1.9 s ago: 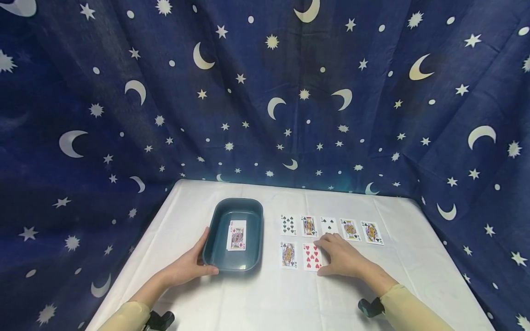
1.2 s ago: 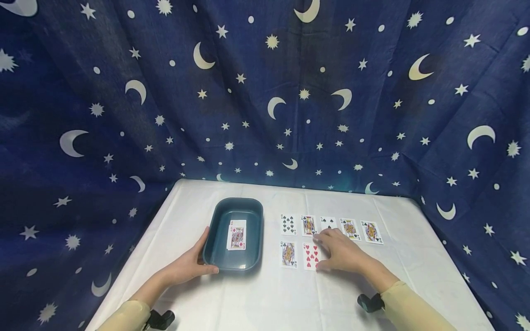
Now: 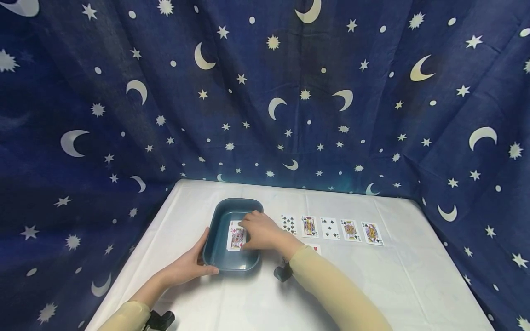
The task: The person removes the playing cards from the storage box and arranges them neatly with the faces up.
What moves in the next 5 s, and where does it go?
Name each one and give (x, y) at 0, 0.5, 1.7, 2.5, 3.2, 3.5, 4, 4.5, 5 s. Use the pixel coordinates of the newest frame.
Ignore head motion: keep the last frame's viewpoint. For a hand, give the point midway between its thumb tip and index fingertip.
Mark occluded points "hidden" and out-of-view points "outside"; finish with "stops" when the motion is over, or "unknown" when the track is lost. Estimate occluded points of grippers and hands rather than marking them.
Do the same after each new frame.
red face card (diamonds): (237, 235) (237, 236) (236, 236) (235, 235) (268, 221) (293, 224) (326, 240) (336, 254) (337, 260)
right hand: (241, 238) (241, 243) (242, 242) (238, 238) (271, 222) (298, 225) (330, 241) (340, 256) (341, 262)

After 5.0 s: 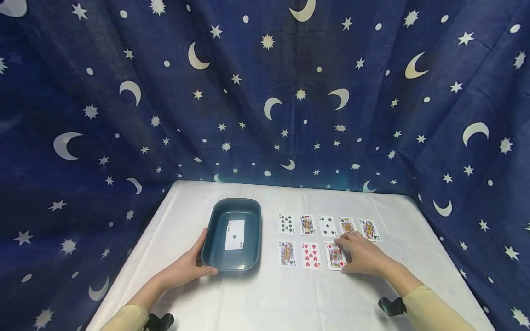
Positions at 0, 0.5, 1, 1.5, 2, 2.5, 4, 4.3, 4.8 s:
right hand: (340, 258) (340, 259) (340, 259) (340, 259) (340, 259) (323, 240) (238, 240) stops

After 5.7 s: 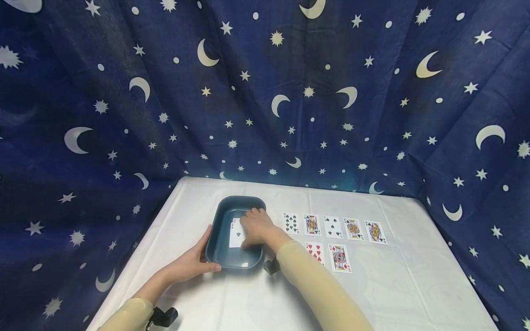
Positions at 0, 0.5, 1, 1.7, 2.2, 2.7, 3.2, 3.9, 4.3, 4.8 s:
ace of clubs card: (238, 233) (242, 225) (283, 217) (337, 237) (358, 253) (364, 258) stops
right hand: (243, 238) (246, 227) (287, 217) (343, 238) (365, 255) (370, 262) stops

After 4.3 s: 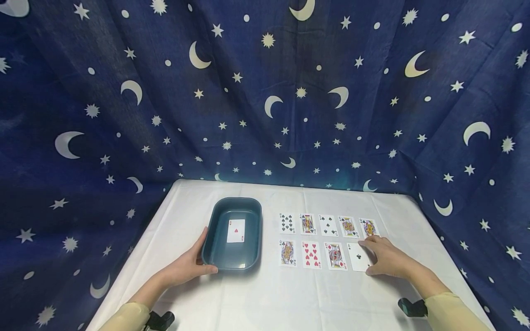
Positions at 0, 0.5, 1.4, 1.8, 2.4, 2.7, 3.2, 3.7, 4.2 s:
right hand: (366, 261) (366, 261) (356, 242) (313, 225) (254, 224) (241, 229) (240, 234) stops

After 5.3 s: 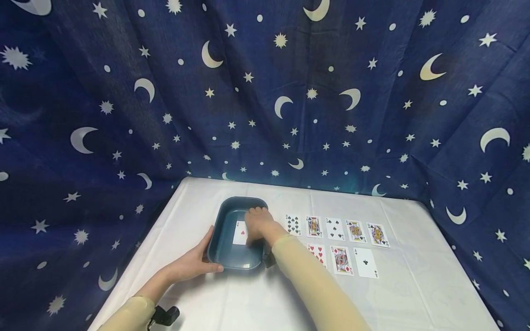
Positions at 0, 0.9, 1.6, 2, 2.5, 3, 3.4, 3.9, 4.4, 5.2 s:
ace of hearts card: (243, 233) (243, 225) (293, 217) (325, 222) (358, 235) (382, 248) (388, 255) (391, 262) stops
right hand: (248, 234) (248, 227) (300, 216) (332, 223) (366, 237) (390, 251) (397, 260) (399, 266) stops

